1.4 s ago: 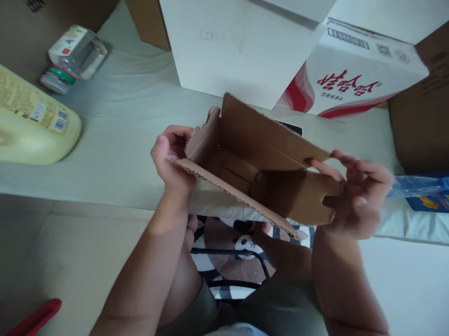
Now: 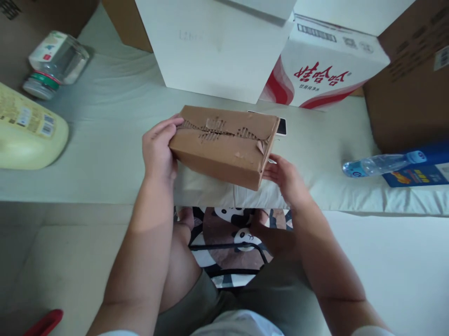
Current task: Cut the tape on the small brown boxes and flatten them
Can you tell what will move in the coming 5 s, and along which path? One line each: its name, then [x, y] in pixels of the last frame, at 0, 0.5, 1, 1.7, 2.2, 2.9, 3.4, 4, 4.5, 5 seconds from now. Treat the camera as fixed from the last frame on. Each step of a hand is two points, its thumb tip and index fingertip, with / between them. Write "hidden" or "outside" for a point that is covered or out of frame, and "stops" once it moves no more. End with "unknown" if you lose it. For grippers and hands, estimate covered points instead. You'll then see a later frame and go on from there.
small brown cardboard box: [223, 145] [266, 135] [251, 148] [240, 153] stops
white utility knife: hidden hidden hidden [280, 168] [314, 146] [311, 196] [307, 204] [290, 201] [289, 207] [298, 216]
left hand: [173, 116]/[176, 121] [210, 136]/[221, 151] [231, 153]/[222, 170] [227, 148]/[220, 132] [225, 147]/[220, 132] stops
right hand: [278, 155]/[265, 154] [287, 167]/[285, 146] [277, 169]/[276, 145] [287, 162]/[287, 156] [304, 155]/[306, 142] [285, 193]/[297, 193] [283, 199]/[290, 202] [280, 200]/[276, 201] [271, 199]/[271, 202] [283, 208]/[280, 213]

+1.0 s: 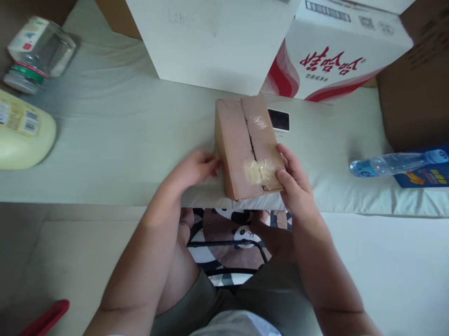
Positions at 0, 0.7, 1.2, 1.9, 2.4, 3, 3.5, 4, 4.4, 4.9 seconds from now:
small brown cardboard box: [249, 147] [236, 154] stops
white utility knife: hidden [281, 168] [319, 146] [315, 210] [309, 219] [290, 214] [287, 220] [298, 233] [300, 236] [312, 241]
left hand: [227, 153]/[219, 170] [220, 149]/[214, 131] [219, 148]/[214, 130] stops
right hand: [277, 171]/[277, 144] [288, 162]/[289, 155] [307, 155]/[310, 141] [284, 203]/[297, 204] [282, 209]/[289, 215] [277, 212]/[273, 212] [268, 209]/[267, 213] [281, 221]/[277, 227] [279, 225]/[275, 229] [291, 219]/[277, 229]

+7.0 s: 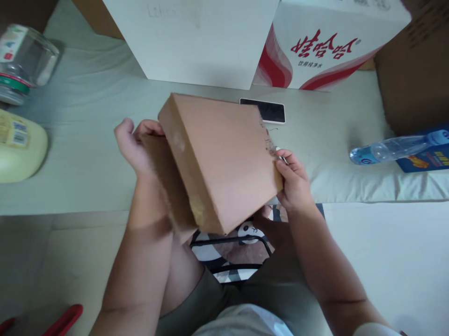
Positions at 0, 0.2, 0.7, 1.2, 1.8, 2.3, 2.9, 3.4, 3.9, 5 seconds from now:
small brown cardboard box: [214, 163] [240, 146] [238, 133] [237, 137] [235, 140] [235, 147] [216, 153] [241, 181] [237, 179] hidden
left hand: [121, 115]/[152, 133] [153, 116]/[173, 123] [186, 128]/[191, 123] [181, 123]/[190, 142] [188, 133]/[187, 135] [199, 134]/[190, 126] [174, 129]/[172, 130] [200, 140]/[205, 143] [211, 149]/[206, 149] [160, 118]/[186, 128]
right hand: [274, 161]/[273, 155] [283, 158]/[283, 156] [289, 170]/[286, 142] [275, 163]/[290, 138] [284, 156]/[280, 148] [291, 158]/[284, 160] [286, 162]/[282, 171] [285, 162]/[286, 153] [285, 155]/[286, 156] unknown

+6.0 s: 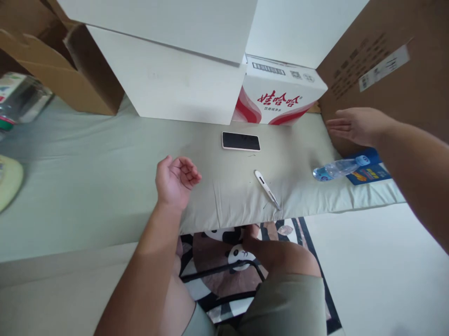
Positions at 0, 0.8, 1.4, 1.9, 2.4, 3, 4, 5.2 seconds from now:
small brown cardboard box: [70, 70] [70, 70] [62, 74] [126, 144] [214, 180] [216, 178] [218, 184] [213, 139]
left hand: [170, 151]/[186, 164] [112, 158]/[120, 169] [90, 169]/[86, 175] [31, 193]/[39, 186] [143, 156]/[158, 154] [167, 169]/[175, 168] [181, 168]/[180, 154] [156, 170]/[155, 177]

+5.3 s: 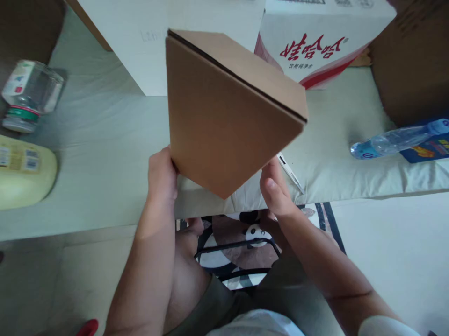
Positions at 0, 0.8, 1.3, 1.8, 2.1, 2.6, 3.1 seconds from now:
small brown cardboard box: [230, 112] [232, 153] [217, 165] [219, 163] [220, 163] [221, 165] [223, 167]
white utility knife: [290, 173] [290, 173] [290, 173] [286, 165] [291, 156] [323, 183] [305, 202]
left hand: [174, 149]/[171, 160] [221, 172]/[215, 182] [197, 155]/[190, 135] [196, 152]/[190, 136] [196, 151]/[190, 136] [195, 152]/[191, 136] [197, 161]/[194, 140]
right hand: [264, 183]/[258, 145] [264, 176]/[254, 156] [256, 186]/[240, 165] [282, 168]/[284, 156] [288, 160]/[287, 146] [273, 172]/[278, 181] [265, 189]/[258, 195]

